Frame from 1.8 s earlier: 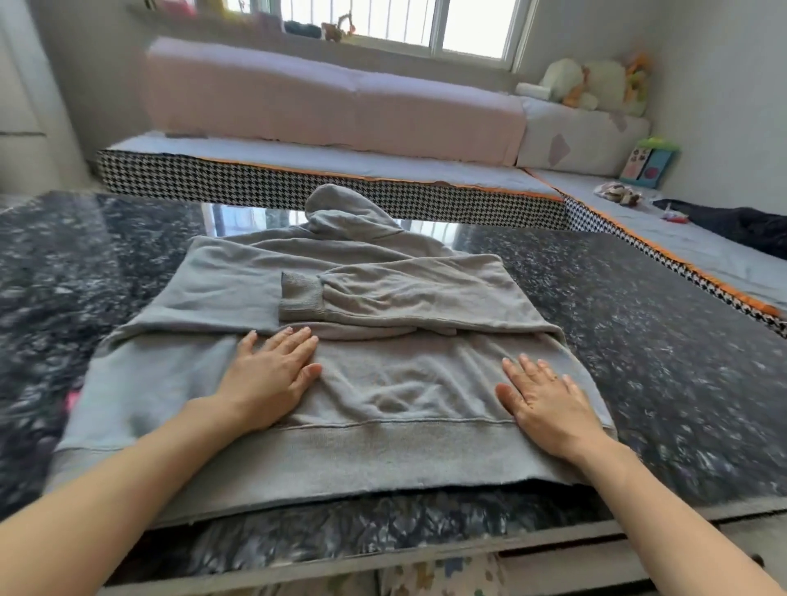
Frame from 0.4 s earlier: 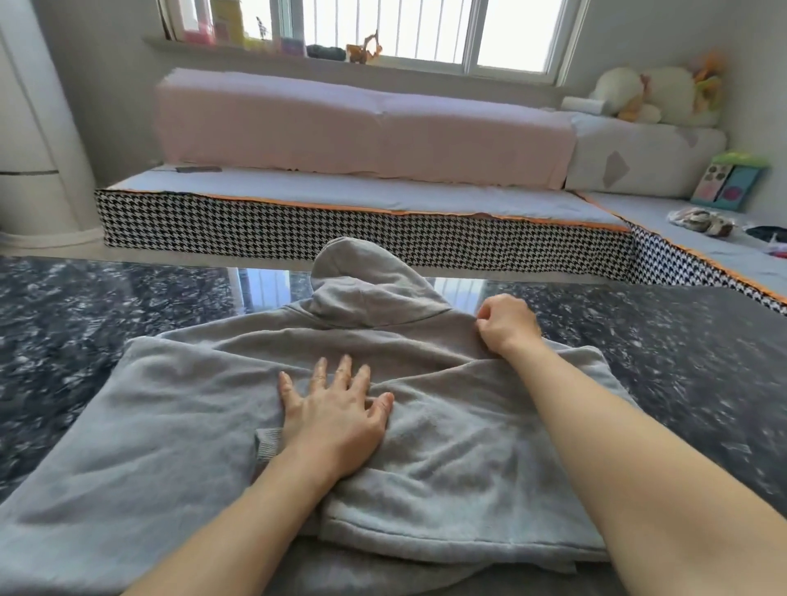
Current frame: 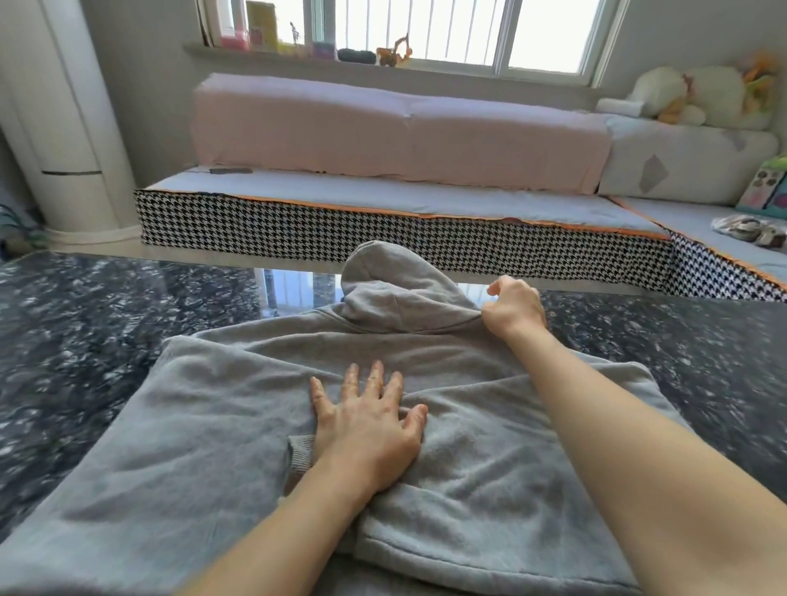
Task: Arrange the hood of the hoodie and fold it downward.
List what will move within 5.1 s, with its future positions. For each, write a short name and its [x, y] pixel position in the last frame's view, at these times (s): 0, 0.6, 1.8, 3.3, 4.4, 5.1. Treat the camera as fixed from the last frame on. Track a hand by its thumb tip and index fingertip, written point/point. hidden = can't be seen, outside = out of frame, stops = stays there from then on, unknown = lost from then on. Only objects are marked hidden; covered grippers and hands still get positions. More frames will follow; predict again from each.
grey hoodie: [375, 485] [377, 482] [386, 511] outside outside [387, 581]
left hand: [421, 398]/[399, 359] [419, 395]/[385, 317] [391, 365]/[351, 299] [283, 444]/[268, 493] [214, 352]/[249, 353] [230, 334]/[270, 356]
right hand: [490, 298]/[490, 288] [449, 305]/[435, 302] [477, 263]/[470, 232] [568, 480]/[579, 445] [591, 350]/[556, 347] [547, 401]/[515, 407]

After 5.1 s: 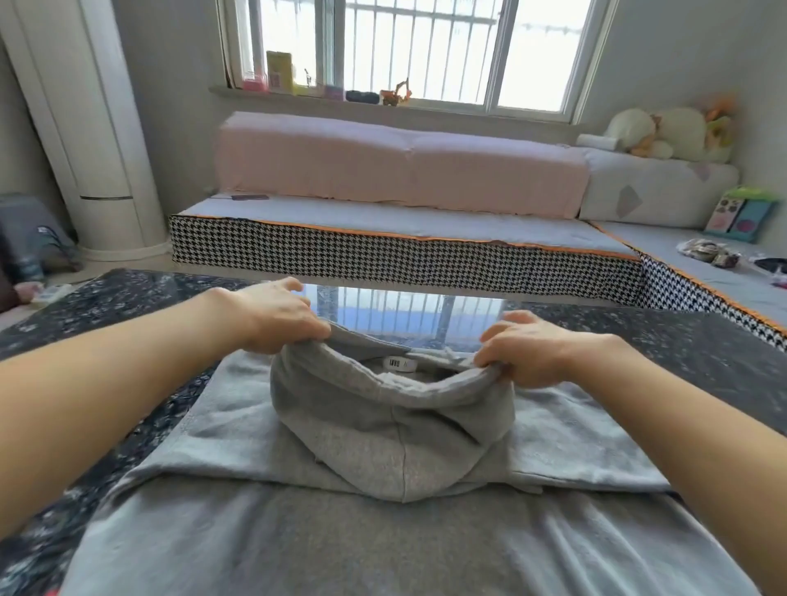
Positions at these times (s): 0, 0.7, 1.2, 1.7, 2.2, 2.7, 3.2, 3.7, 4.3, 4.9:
grey hoodie: [393, 473] [399, 473] [397, 475] [397, 478] [403, 477] [399, 477] [405, 482] [412, 482] [401, 472] [394, 473]
left hand: [295, 322]/[318, 338] [330, 333]/[318, 340] [322, 298]/[311, 302] [331, 340]/[328, 341] [302, 314]/[286, 328] [316, 347]/[284, 342] [281, 354]/[285, 354] [282, 376]/[266, 359] [501, 464]/[461, 420] [407, 374]/[418, 388]
right hand: [495, 366]/[476, 372] [488, 331]/[500, 355] [503, 323]/[511, 336] [486, 345]/[486, 350] [499, 324]/[500, 350] [513, 366]/[501, 368] [522, 386]/[532, 380] [519, 383]/[524, 380] [503, 383]/[513, 384] [516, 356]/[496, 374]

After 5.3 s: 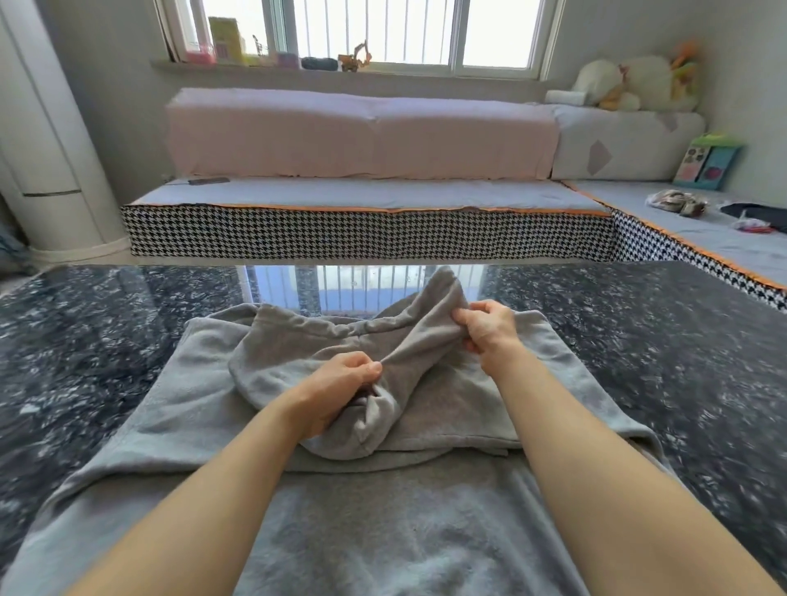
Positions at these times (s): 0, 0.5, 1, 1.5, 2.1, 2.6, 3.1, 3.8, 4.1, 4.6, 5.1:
left hand: [384, 366]/[377, 381] [411, 407]/[404, 414] [410, 406]/[404, 414] [416, 407]/[411, 416] [411, 393]/[407, 397] [298, 339]/[300, 325] [245, 326]/[244, 324] [251, 337]/[255, 351] [284, 359]/[284, 361] [294, 399]/[297, 392] [357, 450]/[379, 417]
right hand: [449, 310]/[459, 309] [473, 350]/[453, 353] [437, 351]/[439, 361] [435, 362]/[436, 370] [482, 311]/[492, 315] [462, 320]/[459, 336] [478, 317]/[477, 325] [470, 312]/[470, 345] [477, 334]/[441, 364] [449, 373]/[441, 373] [451, 395]/[456, 375]

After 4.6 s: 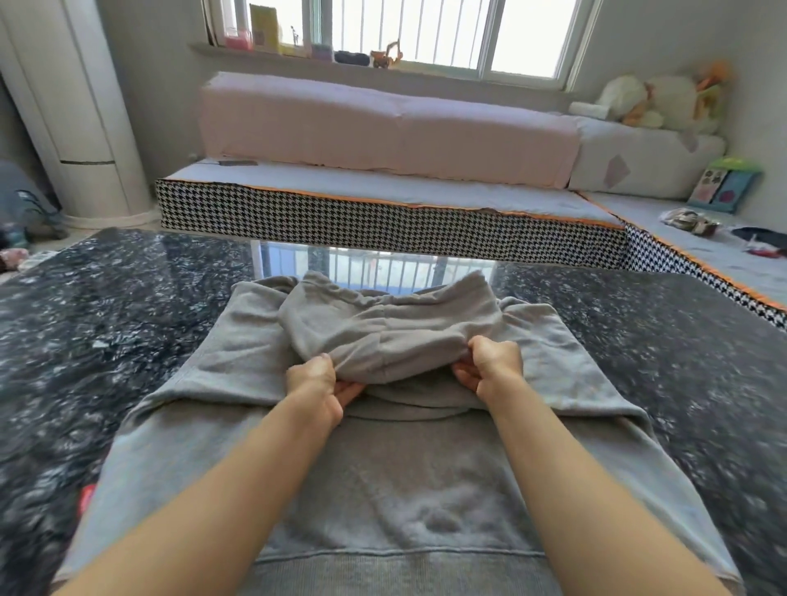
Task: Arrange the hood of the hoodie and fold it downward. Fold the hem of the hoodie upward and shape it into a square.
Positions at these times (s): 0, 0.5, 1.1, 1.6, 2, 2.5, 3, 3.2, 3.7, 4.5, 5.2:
left hand: [334, 354]/[334, 351] [391, 396]/[410, 372] [397, 424]/[414, 413] [418, 381]/[390, 328] [330, 312]/[315, 290] [340, 317]/[329, 289] [383, 425]/[379, 363] [380, 488]/[369, 430] outside [247, 567]/[301, 539] [203, 399]/[257, 402]
right hand: [468, 346]/[460, 346] [469, 365]/[475, 348] [472, 371]/[463, 337] [440, 325]/[459, 306] [446, 325]/[462, 308] [440, 330]/[448, 313] [426, 407]/[436, 366] [427, 465]/[434, 415] outside [594, 590]/[546, 554] [654, 427]/[616, 415]

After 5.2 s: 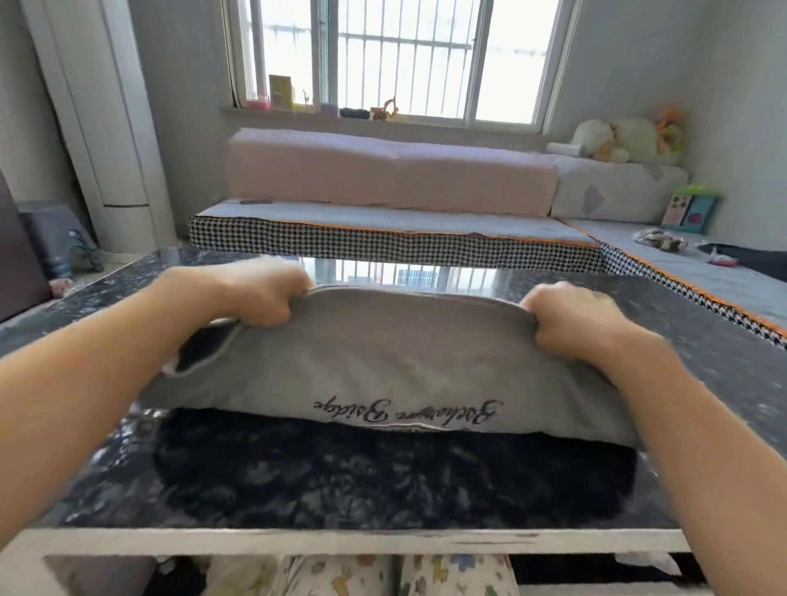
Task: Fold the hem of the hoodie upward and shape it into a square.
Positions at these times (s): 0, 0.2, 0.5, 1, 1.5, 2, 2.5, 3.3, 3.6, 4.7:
grey hoodie: [393, 362] [394, 357] [397, 390] [397, 394] [399, 396] [396, 389] [394, 379] [394, 376] [381, 383] [391, 362]
left hand: [273, 304]/[300, 314] [297, 275]/[316, 270] [301, 319]/[317, 307] [289, 321]/[290, 316] [331, 308]/[303, 304] [328, 299]/[306, 297] [281, 294]/[267, 286] [271, 303]/[262, 291] [433, 347]/[427, 319] [417, 342]/[414, 316]
right hand: [541, 320]/[524, 321] [519, 292]/[500, 291] [501, 334]/[486, 320] [500, 327]/[493, 324] [453, 326]/[466, 316] [464, 315]/[470, 313] [504, 314]/[521, 322] [544, 313]/[555, 327] [549, 307]/[558, 317] [449, 330]/[458, 305]

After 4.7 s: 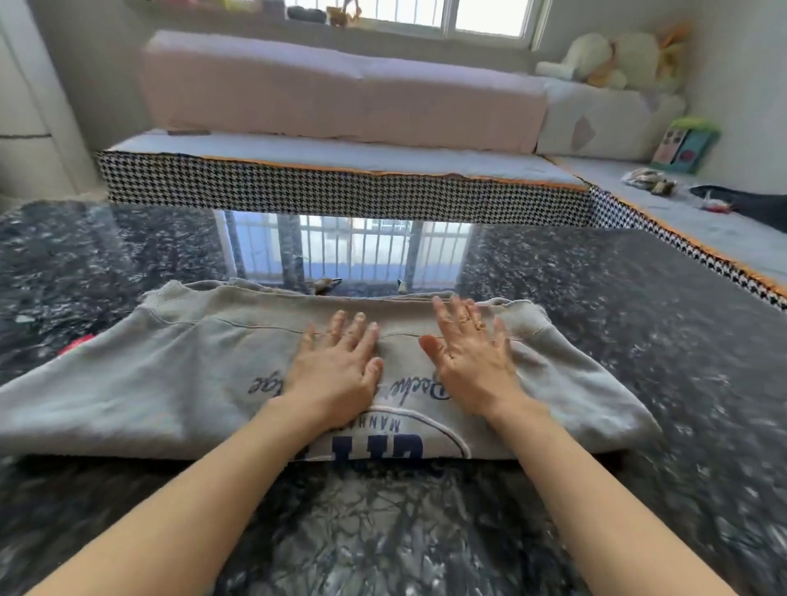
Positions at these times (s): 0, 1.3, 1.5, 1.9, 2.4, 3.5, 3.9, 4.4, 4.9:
grey hoodie: [344, 375] [328, 378] [335, 371] [401, 373] [420, 369] [421, 377] [408, 376] [411, 375] [409, 389]
left hand: [379, 346]/[375, 307] [154, 320]/[141, 327] [162, 285]/[142, 284] [335, 301]/[329, 276] [329, 277]/[334, 252] [332, 303]/[334, 277] [317, 297]/[319, 274] [361, 313]/[353, 282] [372, 338]/[361, 286]
right hand: [422, 332]/[435, 292] [189, 391]/[214, 317] [185, 392]/[222, 311] [359, 257]/[308, 280] [342, 303]/[366, 279] [328, 340]/[347, 308] [327, 351]/[332, 301] [370, 354]/[359, 327] [324, 292]/[334, 286]

